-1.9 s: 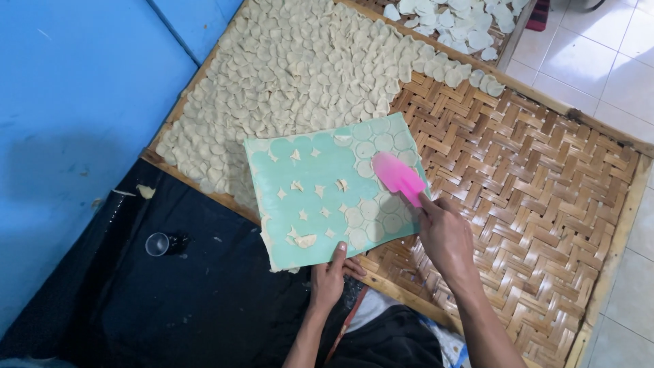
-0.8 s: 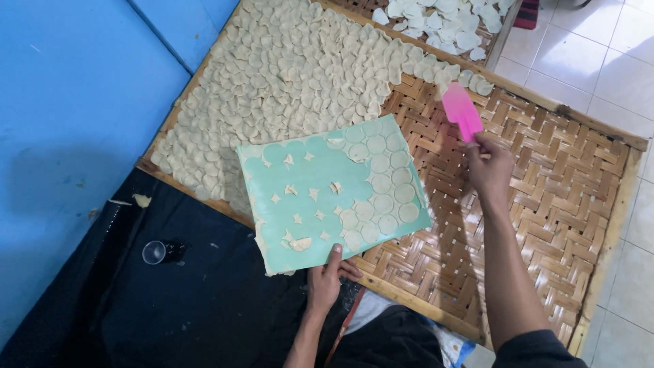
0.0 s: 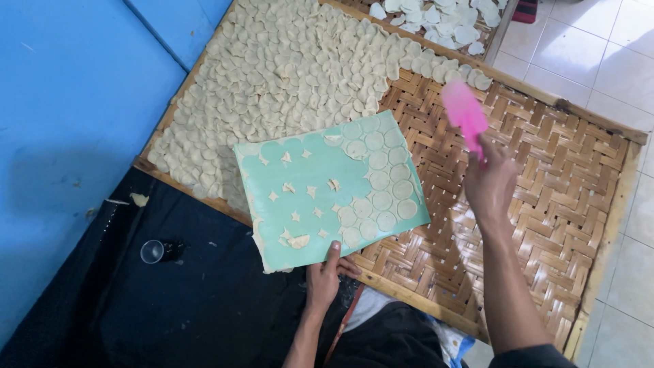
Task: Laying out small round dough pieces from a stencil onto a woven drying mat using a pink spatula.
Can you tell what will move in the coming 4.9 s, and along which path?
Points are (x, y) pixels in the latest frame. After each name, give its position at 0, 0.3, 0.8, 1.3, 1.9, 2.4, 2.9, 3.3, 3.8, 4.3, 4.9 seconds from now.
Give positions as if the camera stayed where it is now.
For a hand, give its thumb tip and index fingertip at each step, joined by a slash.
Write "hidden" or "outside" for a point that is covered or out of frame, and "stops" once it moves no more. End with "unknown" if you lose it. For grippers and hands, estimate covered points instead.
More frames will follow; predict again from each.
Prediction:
pink spatula: (466, 112) (418, 186) (417, 189) (413, 190) (408, 197) (391, 187) (413, 178) (393, 180) (374, 172) (402, 194) (476, 112)
round dough piece: (379, 180) (380, 177) (380, 177) (380, 178) (375, 185) (357, 174) (367, 182) (365, 184) (366, 184) (367, 183) (454, 93)
right hand: (476, 154)/(480, 136) (437, 220)/(440, 202) (439, 222)/(440, 205) (435, 221)/(437, 205) (438, 228)/(434, 217) (425, 215)/(416, 205) (435, 213)/(436, 196) (414, 206)/(416, 194) (405, 206)/(399, 185) (426, 219)/(428, 206) (484, 146)/(489, 136)

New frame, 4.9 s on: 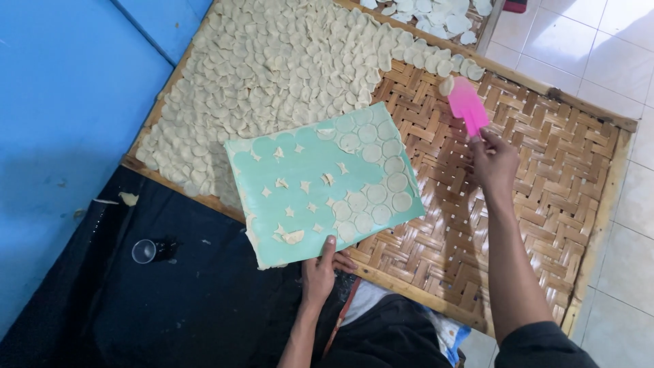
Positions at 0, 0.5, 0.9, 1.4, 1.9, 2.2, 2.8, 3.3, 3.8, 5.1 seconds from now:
pink spatula: (468, 105) (487, 84) (410, 183) (416, 197) (403, 191) (390, 175) (395, 173) (422, 196) (417, 196) (493, 94)
round dough piece: (447, 86) (453, 69) stops
round dough piece: (376, 193) (378, 191) (378, 191) (377, 191) (376, 190) (377, 190) (378, 190) (378, 190) (378, 191) (471, 71)
right hand: (477, 140)/(481, 129) (497, 126)/(503, 101) (435, 216)/(436, 198) (442, 229)/(442, 212) (426, 222)/(427, 206) (414, 206)/(414, 190) (421, 207)/(419, 190) (448, 227)/(448, 211) (445, 226)/(443, 211) (498, 128)/(502, 119)

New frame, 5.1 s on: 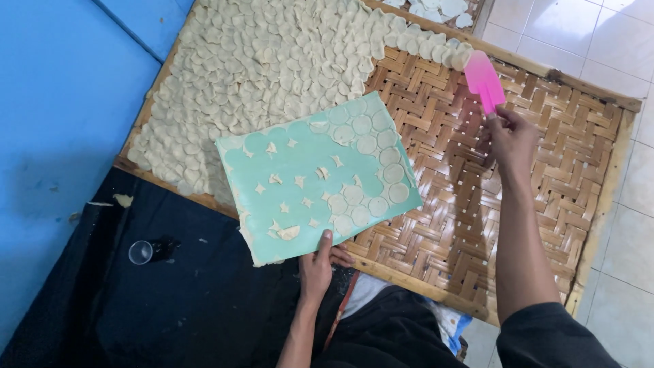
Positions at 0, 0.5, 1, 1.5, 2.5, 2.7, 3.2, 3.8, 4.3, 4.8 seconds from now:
mint green plastic sheet: (317, 178) (316, 178) (305, 186) (258, 207) (255, 214) (257, 213) (256, 215) (275, 210) (289, 207) (276, 197)
pink spatula: (484, 82) (494, 79) (418, 152) (369, 204) (366, 205) (366, 207) (357, 214) (402, 90) (404, 65) (384, 122)
round dough piece: (461, 59) (447, 61) stops
round dough piece: (378, 206) (378, 207) (373, 210) (318, 211) (318, 205) (320, 204) (314, 207) (368, 76) (372, 58) (372, 58)
round dough piece: (399, 192) (398, 193) (394, 193) (335, 184) (333, 181) (336, 181) (335, 184) (364, 191) (370, 193) (362, 181)
round dough piece: (360, 216) (360, 216) (355, 219) (321, 216) (319, 221) (320, 222) (319, 224) (339, 226) (343, 228) (339, 218)
round dough piece: (354, 194) (352, 195) (346, 197) (304, 201) (302, 206) (303, 206) (302, 208) (327, 208) (332, 209) (326, 199)
round dough piece: (389, 156) (388, 157) (353, 154) (316, 151) (314, 155) (316, 155) (315, 157) (349, 158) (355, 162) (349, 150)
left hand: (329, 232)/(341, 235) (328, 233)/(340, 235) (318, 241)/(334, 243) (301, 247)/(317, 247) (299, 254)/(314, 250) (301, 255)/(314, 250) (299, 255)/(315, 253) (315, 259)/(328, 256) (319, 254)/(331, 252) (314, 248)/(331, 249)
right hand: (491, 117)/(495, 107) (501, 117)/(508, 99) (438, 197)/(440, 178) (399, 239)/(396, 217) (397, 243)/(393, 219) (397, 241)/(392, 220) (393, 242)/(386, 228) (417, 120)/(423, 109) (416, 92)/(421, 80) (411, 159)/(411, 143)

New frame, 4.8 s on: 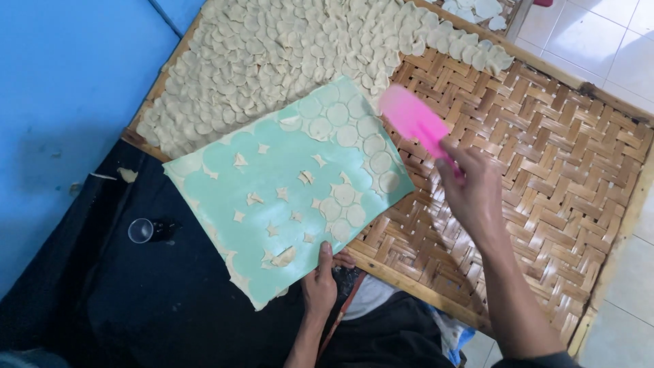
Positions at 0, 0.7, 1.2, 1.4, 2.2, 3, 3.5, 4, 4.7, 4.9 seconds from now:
pink spatula: (416, 121) (419, 191) (410, 194) (426, 158) (454, 66) (394, 206) (398, 209) (391, 215) stops
round dough piece: (389, 182) (383, 183) (382, 180) (402, 140) (431, 51) stops
round dough piece: (374, 146) (367, 148) (365, 148) (365, 148) (374, 164) stops
right hand: (440, 163)/(442, 145) (444, 228)/(443, 208) (438, 230)/(431, 221) (447, 198)/(442, 188) (469, 103)/(471, 84) (432, 234)/(427, 216) (434, 236)/(430, 217) (425, 241)/(422, 224) stops

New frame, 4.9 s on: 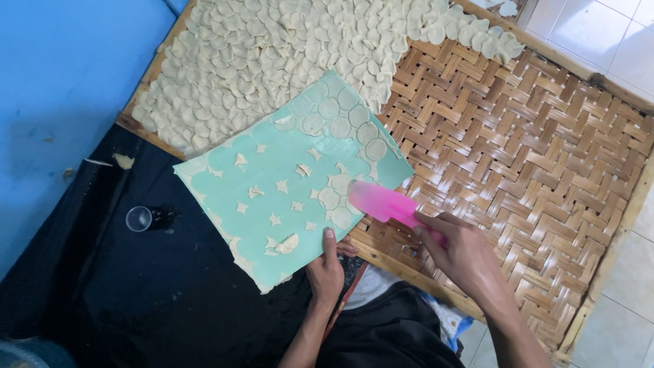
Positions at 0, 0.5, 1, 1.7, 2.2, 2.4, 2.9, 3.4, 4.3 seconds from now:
pink spatula: (385, 203) (385, 193) (378, 202) (386, 207) (409, 169) (434, 129) (401, 176) (380, 189) (393, 162)
round dough piece: (354, 205) (356, 204) (355, 204) (353, 204) (375, 180) stops
round dough piece: (340, 184) (339, 184) (337, 183) (341, 183) (342, 185) (341, 185) (340, 183) (339, 185) (362, 151)
right hand: (420, 231)/(418, 216) (415, 226)/(415, 211) (413, 229)/(410, 213) (421, 229)/(420, 214) (441, 209)/(434, 199) (456, 170)/(448, 162) (429, 207)/(433, 197) (409, 217)/(411, 202) (420, 198)/(417, 188)

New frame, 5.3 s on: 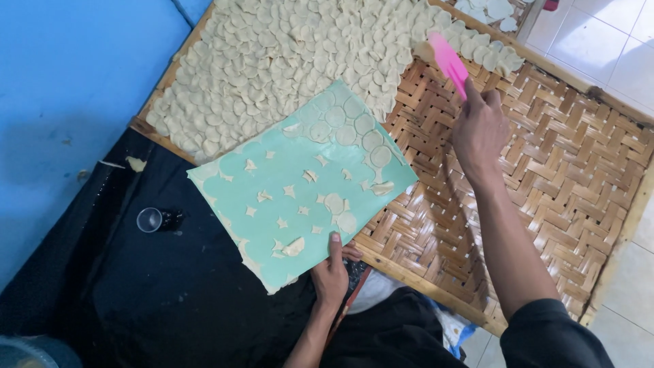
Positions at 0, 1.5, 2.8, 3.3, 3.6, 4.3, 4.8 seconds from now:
pink spatula: (450, 64) (397, 148) (430, 176) (417, 171) (413, 174) (481, 73) (427, 121)
round dough piece: (383, 188) (385, 187) (367, 179) stops
round dough piece: (380, 156) hidden (384, 155) (382, 155) (380, 160) (457, 50) (455, 49)
right hand: (467, 104)/(469, 80) (429, 178)/(428, 159) (452, 213)/(457, 195) (437, 206)/(441, 190) (436, 211)/(436, 200) (483, 107)/(490, 97) (451, 162)/(453, 145)

